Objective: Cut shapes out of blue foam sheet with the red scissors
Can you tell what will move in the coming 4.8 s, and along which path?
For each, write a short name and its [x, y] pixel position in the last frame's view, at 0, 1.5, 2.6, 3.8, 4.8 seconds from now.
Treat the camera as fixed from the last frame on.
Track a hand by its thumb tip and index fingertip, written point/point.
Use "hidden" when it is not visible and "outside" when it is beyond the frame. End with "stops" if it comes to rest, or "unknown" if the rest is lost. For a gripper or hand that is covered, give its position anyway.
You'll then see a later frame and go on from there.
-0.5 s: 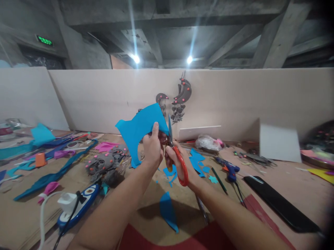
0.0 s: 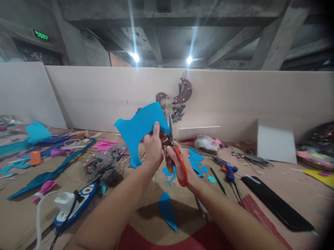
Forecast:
large blue foam sheet: [140, 124] [147, 122] [148, 121] stops
left hand: [158, 120]/[161, 135] [164, 119]/[159, 134] stops
right hand: [165, 146]/[169, 154] [168, 144]/[171, 150] [167, 146]/[173, 151] [166, 147]/[174, 151] [169, 143]/[171, 148]

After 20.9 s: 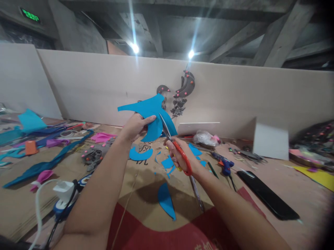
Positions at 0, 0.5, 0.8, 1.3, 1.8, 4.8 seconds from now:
large blue foam sheet: [152, 110] [152, 111] [152, 111] [152, 113] [153, 119] hidden
red-handled scissors: [170, 138] [170, 138] [171, 138] [170, 138] [168, 141] [183, 176]
left hand: [160, 115]/[154, 119] [160, 119]/[148, 126] [160, 119]/[150, 125] [159, 118]/[156, 119] [161, 123]/[159, 123] unknown
right hand: [165, 141]/[166, 148] [165, 140]/[169, 149] [165, 139]/[165, 148] [165, 139]/[165, 147] [162, 140]/[167, 149] [174, 182]/[181, 184]

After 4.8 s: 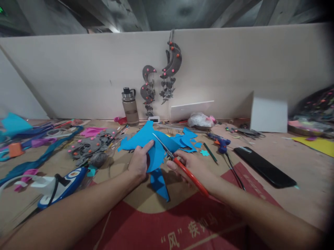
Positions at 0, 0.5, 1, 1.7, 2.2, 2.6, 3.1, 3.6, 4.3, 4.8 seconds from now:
right hand: [164, 165]/[173, 166] [166, 166]/[173, 169] [168, 166]/[179, 171] [164, 162]/[177, 169] stops

